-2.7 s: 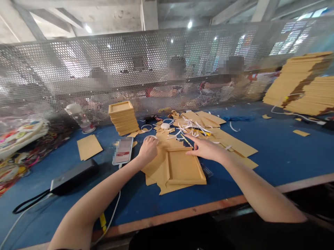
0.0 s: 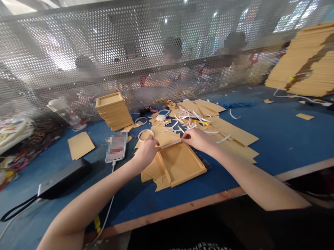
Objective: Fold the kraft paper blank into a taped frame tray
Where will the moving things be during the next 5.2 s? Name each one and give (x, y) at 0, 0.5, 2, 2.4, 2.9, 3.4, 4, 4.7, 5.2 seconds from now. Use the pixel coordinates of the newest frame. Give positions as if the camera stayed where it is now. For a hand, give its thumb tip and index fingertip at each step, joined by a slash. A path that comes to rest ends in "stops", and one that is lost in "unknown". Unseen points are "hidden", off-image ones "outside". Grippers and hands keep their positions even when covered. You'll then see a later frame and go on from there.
left hand: (159, 148)/(159, 147) (158, 148)/(158, 147) (159, 147)/(160, 148) (159, 147)/(160, 149) (159, 147)/(159, 150) (164, 146)/(164, 149) (161, 144)/(161, 146) (162, 141)/(163, 144) (161, 141)/(162, 144)
right hand: (183, 140)/(183, 142) (183, 140)/(183, 143) (182, 139)/(182, 141) (182, 139)/(182, 140) (183, 134)/(182, 136) (169, 146)/(168, 146) (180, 138)/(178, 141) (172, 141)/(169, 140) (169, 140)/(166, 142)

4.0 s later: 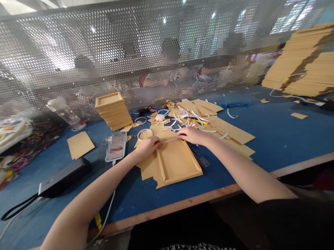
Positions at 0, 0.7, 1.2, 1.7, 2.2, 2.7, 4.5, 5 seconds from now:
right hand: (178, 138)/(177, 140) (171, 140)/(168, 139) (168, 139)/(165, 141) (160, 138)/(158, 139) (160, 138)/(160, 141) (160, 139)/(162, 142) (163, 139)/(162, 143) (161, 140)/(159, 140)

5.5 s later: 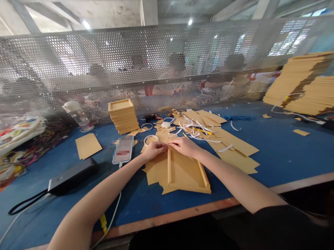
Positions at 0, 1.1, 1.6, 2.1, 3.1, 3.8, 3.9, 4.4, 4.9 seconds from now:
kraft paper frame tray: (186, 168) (183, 173) (185, 174) (185, 174) (174, 175) (173, 175) (173, 175) (174, 174) (178, 174)

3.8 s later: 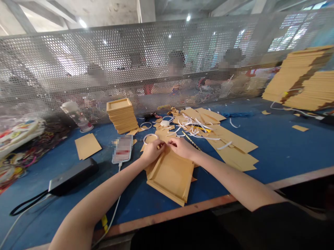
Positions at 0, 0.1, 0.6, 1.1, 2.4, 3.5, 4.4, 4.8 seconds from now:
kraft paper frame tray: (172, 173) (172, 173) (173, 173) (177, 173) (184, 168) (182, 169) stops

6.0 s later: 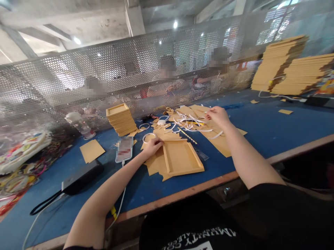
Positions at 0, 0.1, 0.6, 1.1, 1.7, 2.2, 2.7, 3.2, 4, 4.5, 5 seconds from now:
kraft paper frame tray: (182, 157) (182, 156) (180, 155) (179, 154) (177, 151) (171, 149) (171, 143) (180, 163) stops
white double-sided tape roll: (149, 138) (149, 138) (149, 138) (149, 138) (149, 138) (149, 138) (150, 137) (153, 135) (159, 133) stops
left hand: (163, 143)/(163, 145) (163, 142)/(164, 143) (163, 140)/(164, 140) (163, 139)/(164, 139) (164, 141)/(163, 136) (157, 139)/(154, 133) (148, 137)/(150, 132) (154, 138)/(155, 139) (161, 142)/(165, 142) stops

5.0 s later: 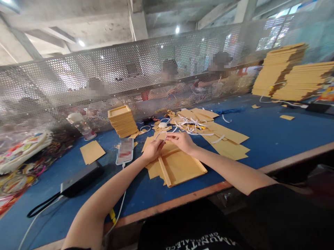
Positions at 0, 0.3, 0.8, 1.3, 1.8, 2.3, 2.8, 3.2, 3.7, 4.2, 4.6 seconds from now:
white double-sided tape roll: (161, 137) (156, 140) stops
white tape strip: hidden (165, 135) (171, 133) (180, 142) (177, 146) (175, 144) (177, 150) (177, 152) (176, 151) stops
left hand: (164, 144)/(165, 145) (160, 140)/(161, 144) (157, 140)/(160, 144) (156, 141)/(159, 144) (170, 146)/(170, 148) (167, 147)/(165, 150) (165, 153)/(166, 155) (164, 156)/(166, 155) (162, 156)/(164, 157) stops
right hand: (166, 139)/(164, 138) (172, 133)/(171, 135) (176, 133)/(176, 134) (186, 141)/(186, 141) (185, 143)/(185, 143) (184, 138)/(185, 139) (185, 147)/(187, 149) (186, 149)/(186, 152) stops

